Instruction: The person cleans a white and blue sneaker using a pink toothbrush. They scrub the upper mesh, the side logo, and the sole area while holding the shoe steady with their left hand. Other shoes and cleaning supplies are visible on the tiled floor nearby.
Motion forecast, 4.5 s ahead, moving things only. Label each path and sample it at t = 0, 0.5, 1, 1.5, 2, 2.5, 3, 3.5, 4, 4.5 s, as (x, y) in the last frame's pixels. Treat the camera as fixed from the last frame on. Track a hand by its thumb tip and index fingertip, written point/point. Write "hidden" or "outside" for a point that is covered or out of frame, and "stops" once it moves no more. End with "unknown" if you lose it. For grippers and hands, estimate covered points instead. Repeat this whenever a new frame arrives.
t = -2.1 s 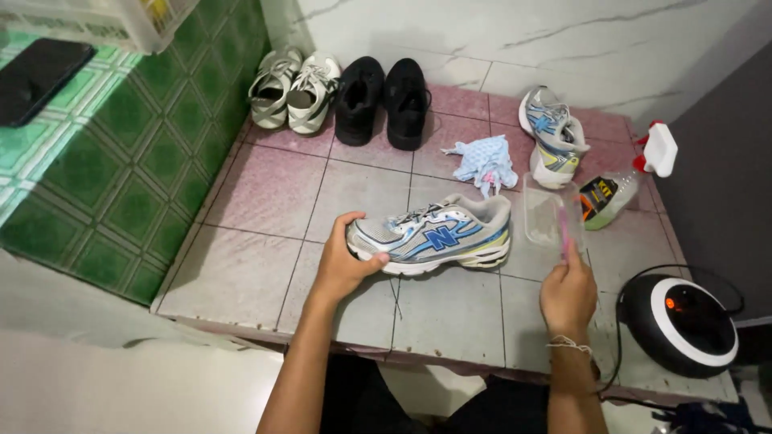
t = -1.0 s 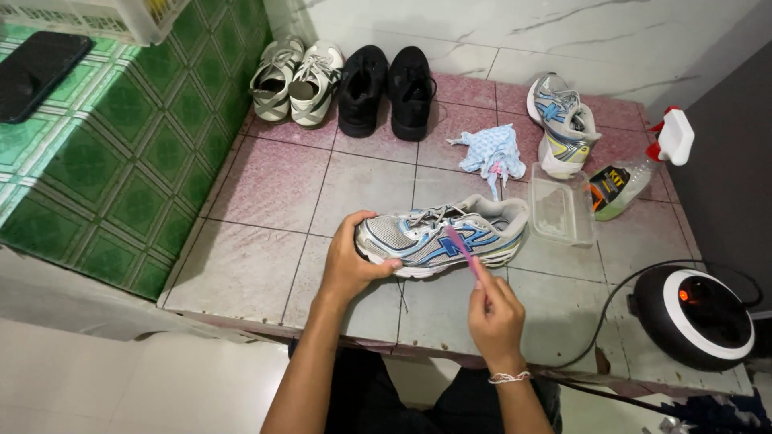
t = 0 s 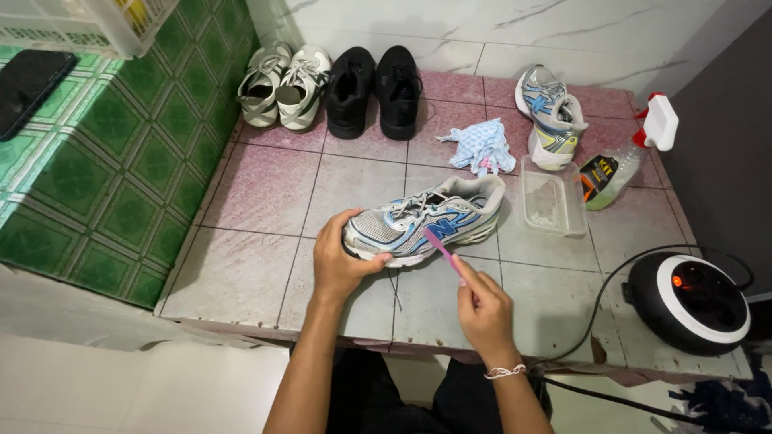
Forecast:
white and blue sneaker: (426, 224) (424, 224) (425, 223) (425, 224) (429, 226) (438, 230) (441, 227) (438, 226) (439, 226) (446, 228)
pink toothbrush: (448, 254) (442, 257) (435, 267) (428, 270) (429, 269) (430, 273) (436, 265) (445, 259) (438, 267) (426, 269)
left hand: (390, 256)/(358, 213) (387, 254)/(358, 213) (391, 256)/(356, 212) (392, 255)/(357, 213) (392, 258)/(361, 214) (407, 270)/(371, 226) (408, 270)/(375, 229) (407, 265)/(373, 227) (408, 266)/(374, 229) (411, 269)/(382, 232)
right hand: (464, 283)/(456, 255) (455, 286)/(450, 259) (454, 290)/(440, 270) (449, 294)/(433, 272) (446, 294)/(436, 268) (448, 297)/(438, 272) (452, 289)/(444, 266) (458, 283)/(449, 260) (449, 290)/(438, 271) (444, 288)/(431, 269)

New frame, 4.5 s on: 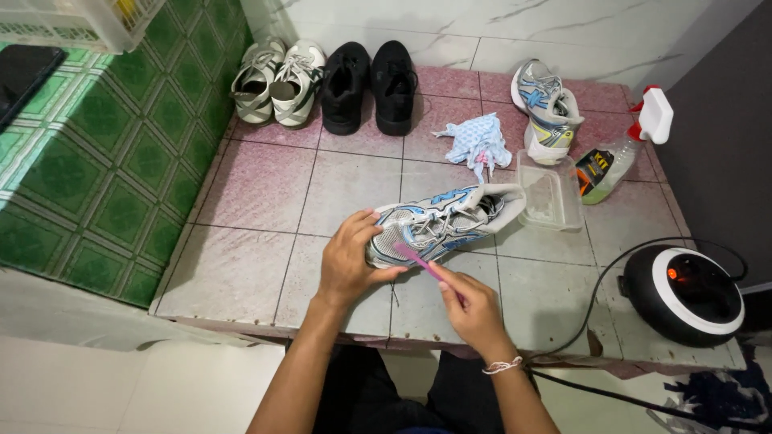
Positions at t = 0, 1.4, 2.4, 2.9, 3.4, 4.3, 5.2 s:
pink toothbrush: (425, 265) (418, 260) (411, 257) (407, 258) (403, 255) (419, 261) (566, 210)
right hand: (443, 284)/(430, 265) (430, 295)/(427, 266) (426, 292)/(421, 261) (422, 291)/(416, 258) (420, 282)/(409, 254) (438, 288)/(428, 257) (565, 247)/(567, 217)

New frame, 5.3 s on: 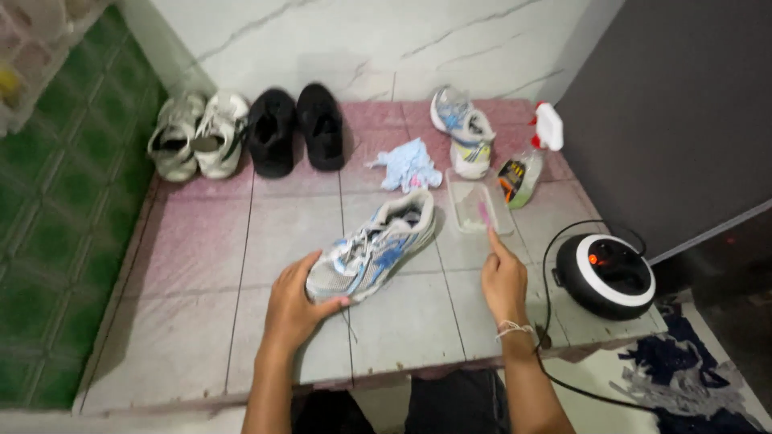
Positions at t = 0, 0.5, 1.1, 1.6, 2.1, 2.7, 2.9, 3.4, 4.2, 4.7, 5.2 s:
pink toothbrush: (489, 227) (376, 283) (377, 292) (376, 292) (372, 300) (402, 269) (396, 279) (381, 288) (395, 282) (402, 265) (387, 277)
left hand: (350, 306)/(319, 253) (351, 303)/(319, 253) (350, 305)/(318, 253) (350, 304)/(318, 252) (353, 307)/(323, 254) (354, 306)/(322, 255) (354, 306)/(317, 253) (347, 299)/(322, 258) (342, 304)/(317, 257) (330, 287)/(297, 247) (345, 302)/(312, 257)
right hand: (495, 262)/(490, 231) (406, 305)/(384, 280) (404, 314)/(384, 290) (404, 315)/(382, 290) (401, 320)/(378, 296) (419, 296)/(410, 268) (410, 301)/(399, 278) (403, 310)/(388, 286) (402, 305)/(390, 297) (418, 287)/(405, 266) (407, 299)/(391, 281)

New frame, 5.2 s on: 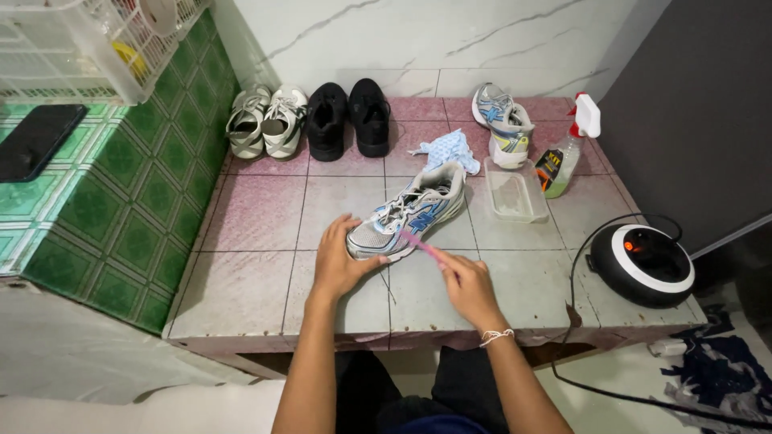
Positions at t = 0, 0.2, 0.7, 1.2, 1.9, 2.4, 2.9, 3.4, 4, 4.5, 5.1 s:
white and blue sneaker: (409, 216) (409, 215) (397, 221) (409, 230) (409, 229) (411, 228) (411, 237) stops
pink toothbrush: (426, 248) (420, 258) (441, 249) (435, 248) (454, 237) (465, 234) (438, 250) (432, 257) (431, 257) (442, 244) (430, 256)
left hand: (387, 267)/(360, 226) (387, 267)/(362, 224) (353, 243)/(349, 223) (353, 244)/(358, 229) (352, 242)/(357, 229) (350, 242)/(356, 231) (355, 245)/(359, 230) stops
right hand: (443, 269)/(430, 252) (435, 275)/(420, 259) (451, 269)/(442, 250) (449, 272)/(441, 252) (463, 260)/(457, 242) (468, 259)/(464, 239) (452, 268)/(437, 252) (443, 273)/(429, 260) (442, 275)/(427, 262) (454, 267)/(445, 247) (443, 277)/(430, 257)

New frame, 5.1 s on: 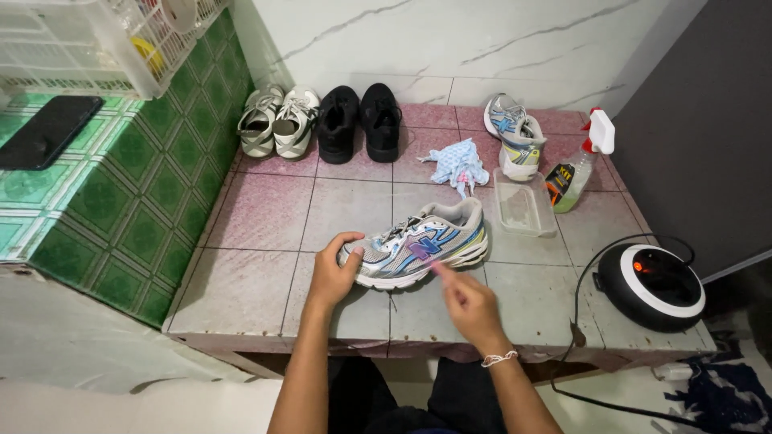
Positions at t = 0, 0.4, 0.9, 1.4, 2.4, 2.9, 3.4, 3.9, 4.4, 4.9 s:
pink toothbrush: (434, 264) (443, 259) (442, 257) (440, 263) (433, 267) (432, 265) (429, 267) (420, 273) stops
left hand: (361, 251)/(366, 237) (360, 252)/(365, 238) (360, 252)/(365, 237) (360, 252)/(365, 237) (361, 253)/(366, 238) (360, 251)/(365, 237) (341, 241)/(367, 231) (339, 247)/(353, 217) (347, 244)/(367, 236) (347, 245)/(366, 239)
right hand: (446, 286)/(434, 265) (455, 281)/(446, 258) (454, 281)/(442, 258) (450, 284)/(441, 263) (448, 287)/(434, 270) (451, 286)/(436, 266) (446, 287)/(432, 265) (442, 294)/(425, 276) stops

